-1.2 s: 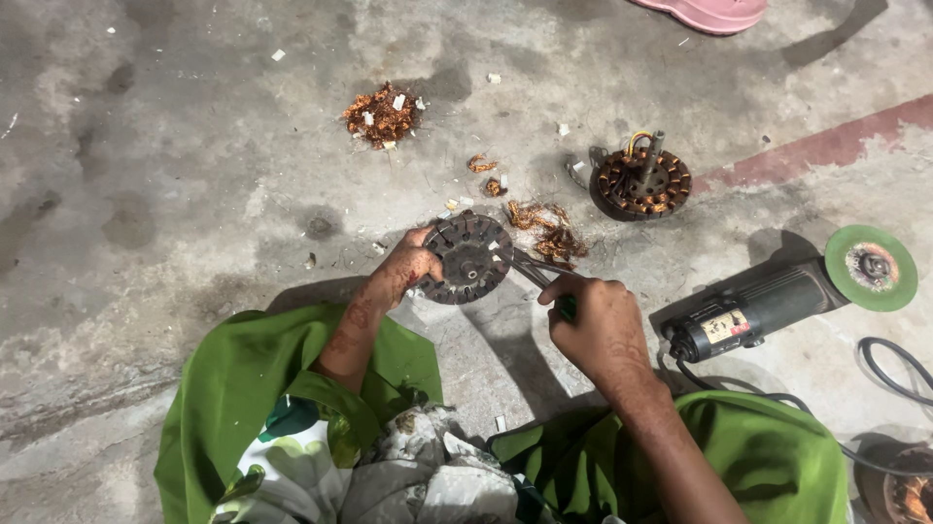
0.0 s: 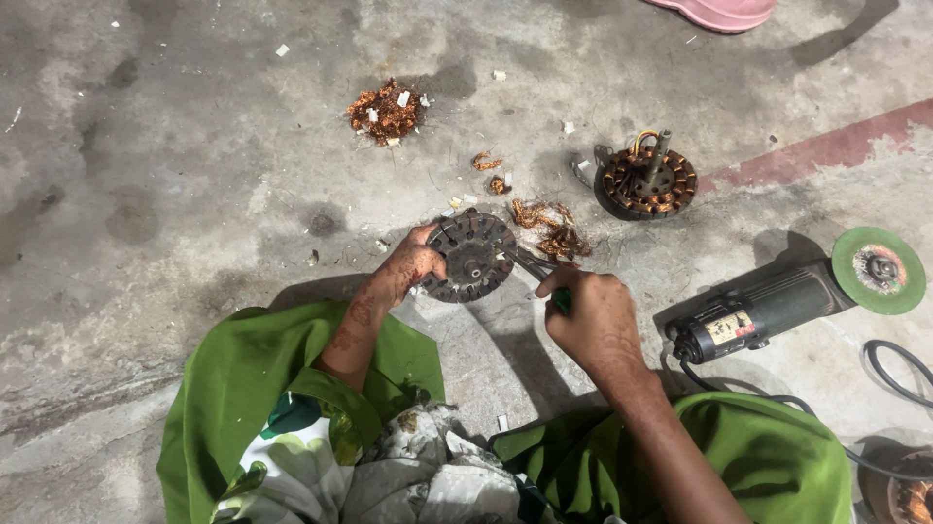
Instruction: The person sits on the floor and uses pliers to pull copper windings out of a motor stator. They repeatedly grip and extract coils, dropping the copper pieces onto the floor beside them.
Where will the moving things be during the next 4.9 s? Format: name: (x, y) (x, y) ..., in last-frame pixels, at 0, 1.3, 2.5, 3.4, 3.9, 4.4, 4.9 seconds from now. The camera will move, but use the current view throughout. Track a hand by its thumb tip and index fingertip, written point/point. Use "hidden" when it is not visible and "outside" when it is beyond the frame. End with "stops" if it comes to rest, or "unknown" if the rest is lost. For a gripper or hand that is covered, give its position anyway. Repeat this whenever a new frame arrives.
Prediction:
green-handled pliers: (541, 271) (544, 274) (549, 276) (556, 283) (553, 277) stops
left hand: (446, 273)/(435, 229) (449, 264)/(448, 244) (420, 193)/(421, 206) (475, 227)/(455, 211) (471, 223)/(475, 234) (471, 226)/(472, 239) (472, 226)/(471, 241)
right hand: (562, 305)/(542, 292) (566, 304)/(545, 297) (564, 301)/(553, 293) (581, 311)/(564, 284) (576, 307)/(553, 284) stops

